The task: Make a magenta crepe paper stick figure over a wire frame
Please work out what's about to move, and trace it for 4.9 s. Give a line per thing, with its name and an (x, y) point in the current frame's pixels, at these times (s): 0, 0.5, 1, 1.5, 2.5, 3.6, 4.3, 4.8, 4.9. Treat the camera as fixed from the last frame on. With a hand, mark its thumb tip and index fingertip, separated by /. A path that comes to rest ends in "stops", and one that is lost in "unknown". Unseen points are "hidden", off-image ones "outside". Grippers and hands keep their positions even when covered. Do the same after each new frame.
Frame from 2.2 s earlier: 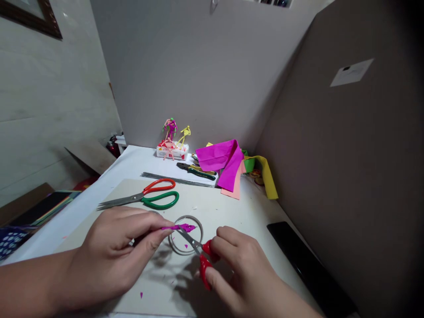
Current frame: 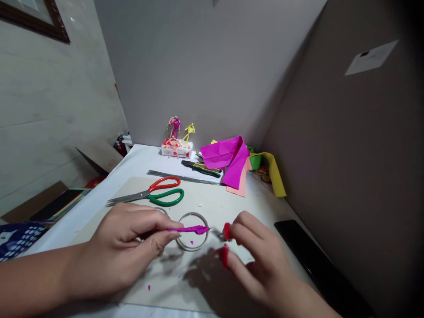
magenta crepe paper stick figure: (197, 230) (200, 238) (202, 251) (203, 244) (198, 261) (196, 263) (196, 267) stops
small red scissors: (224, 243) (245, 234) (242, 242) (241, 258) (207, 253) (205, 254) stops
left hand: (176, 228)/(182, 236) (183, 229)/(187, 240) (189, 231)/(190, 242) (191, 228)/(193, 240) (190, 240)/(179, 251) (192, 241)/(179, 252) (191, 245)/(175, 254) stops
right hand: (226, 247)/(225, 250) (217, 240)/(216, 222) (216, 241)/(215, 229) (221, 246)/(217, 233) (220, 265)/(225, 271) (214, 265)/(216, 274) (216, 267)/(222, 273) (212, 269)/(218, 274) (211, 269)/(217, 273)

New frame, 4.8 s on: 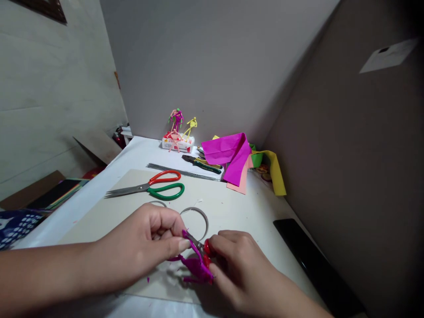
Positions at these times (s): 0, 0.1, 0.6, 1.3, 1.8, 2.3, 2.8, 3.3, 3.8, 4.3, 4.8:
magenta crepe paper stick figure: (197, 268) (197, 266) (199, 258) (198, 250) (199, 250) (199, 249) (197, 248) (199, 245) (199, 225) (215, 219) (212, 222)
small red scissors: (203, 250) (204, 249) (215, 241) (214, 248) (214, 248) (213, 247) (211, 247) (225, 218) stops
left hand: (191, 242)/(175, 251) (192, 241)/(175, 252) (191, 242)/(172, 253) (186, 246)/(173, 254) (184, 243)/(173, 256) (185, 242)/(173, 255) (186, 244)/(174, 256) (180, 240)/(169, 253) (178, 256)/(198, 257) (174, 249)/(192, 238) (175, 222)/(190, 218)
right hand: (212, 265)/(218, 270) (211, 265)/(217, 270) (218, 253)/(223, 263) (223, 260)/(231, 266) (224, 259)/(231, 262) (224, 257)/(227, 262) (221, 254)/(224, 262) (237, 219)/(237, 229) (214, 225)/(216, 245) (224, 218)/(229, 235) (238, 215)/(230, 234)

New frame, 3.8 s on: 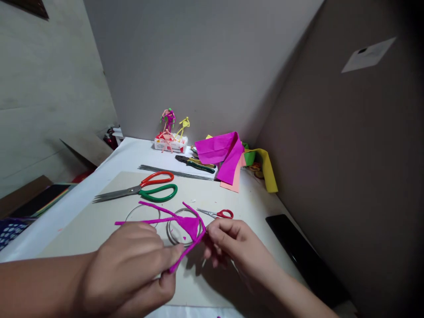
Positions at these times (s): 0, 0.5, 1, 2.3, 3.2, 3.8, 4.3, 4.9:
magenta crepe paper stick figure: (189, 226) (206, 218) (201, 222) (195, 212) (192, 204) (173, 176) (156, 154) (130, 131)
small red scissors: (217, 215) (217, 215) (217, 215) (217, 215) (217, 215) (215, 216) (227, 205) (241, 237)
coil of white wire: (184, 228) (184, 228) (184, 228) (184, 228) (184, 228) (184, 228) (184, 228) (175, 237)
left hand: (166, 260)/(188, 259) (163, 252)/(181, 240) (163, 224)/(179, 219) (198, 245)/(192, 267) (192, 254)/(198, 263) (179, 199)/(178, 210) (167, 175)/(169, 180) (142, 153)/(146, 160)
right hand: (204, 225)/(207, 245) (215, 217)/(220, 234) (228, 214)/(221, 233) (177, 285)/(192, 240) (191, 234)/(199, 236) (218, 221)/(214, 217) (232, 210)/(226, 210) (188, 253)/(178, 257)

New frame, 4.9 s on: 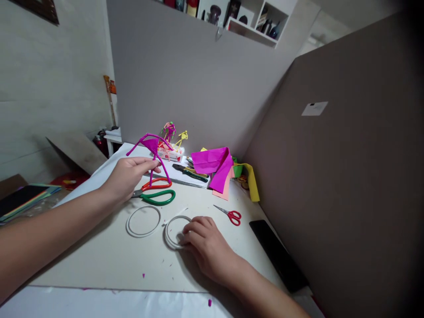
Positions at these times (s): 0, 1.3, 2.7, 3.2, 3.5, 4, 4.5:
magenta crepe paper stick figure: (152, 145) (160, 151) (180, 186) (189, 195) (188, 195) (186, 207) (189, 209)
coil of white wire: (179, 231) (198, 195) stops
left hand: (159, 162)/(160, 168) (165, 167)/(165, 171) (179, 208)/(178, 216) (185, 213)/(186, 216) (186, 216)/(183, 227) (183, 220)/(179, 231) (182, 224)/(166, 235)
right hand: (190, 244)/(182, 246) (174, 256)/(169, 223) (190, 201)/(193, 190) (196, 191)/(196, 197) (200, 190)/(195, 185) (177, 192)/(174, 192) (183, 195)/(177, 200)

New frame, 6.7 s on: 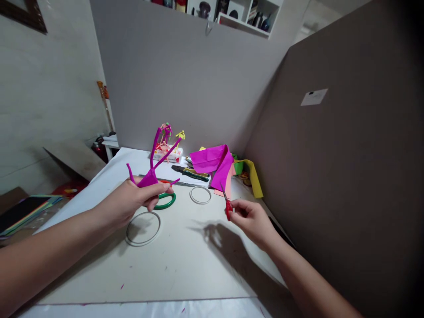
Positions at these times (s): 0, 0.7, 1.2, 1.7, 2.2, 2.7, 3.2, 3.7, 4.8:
magenta crepe paper stick figure: (148, 180) (158, 206) (161, 209) (160, 208) (162, 210) (161, 209) (161, 209) (164, 212) (170, 226)
small red scissors: (228, 206) (198, 233) (200, 233) (201, 235) (200, 236) (200, 236) (199, 235) (218, 215) (216, 214)
left hand: (172, 185)/(152, 205) (180, 211)/(176, 223) (182, 215)/(169, 231) (178, 216)/(177, 226) (182, 220)/(177, 229) (181, 220)/(176, 228) (182, 220)/(177, 228) (181, 228)/(178, 235) (178, 248)/(184, 252)
right hand: (226, 214)/(225, 217) (190, 258)/(206, 259) (192, 256)/(207, 260) (191, 253)/(208, 260) (193, 260)/(205, 262) (194, 256)/(205, 264) (192, 256)/(205, 263) (202, 228)/(203, 230) (203, 224)/(203, 233)

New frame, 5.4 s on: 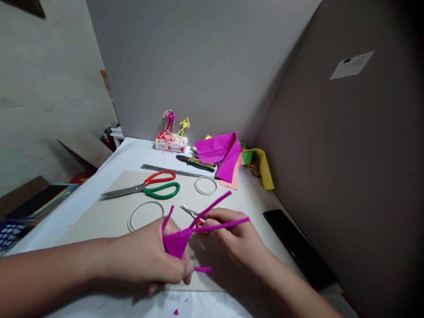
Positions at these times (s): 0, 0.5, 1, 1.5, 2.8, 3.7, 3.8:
magenta crepe paper stick figure: (178, 243) (181, 291) (191, 230) (196, 217) (113, 124) (119, 151) (122, 153)
large scissors with red and green handles: (141, 188) (141, 188) (141, 188) (141, 188) hidden (172, 242) (181, 239)
left hand: (179, 274)/(185, 287) outside (191, 260)/(181, 288) (190, 238)/(178, 269) (137, 144)/(125, 176) (149, 172)/(143, 212) (152, 177)/(148, 210)
right hand: (206, 224)/(198, 222) (191, 244)/(192, 246) (217, 210)/(216, 211) (222, 205)/(220, 209) unknown

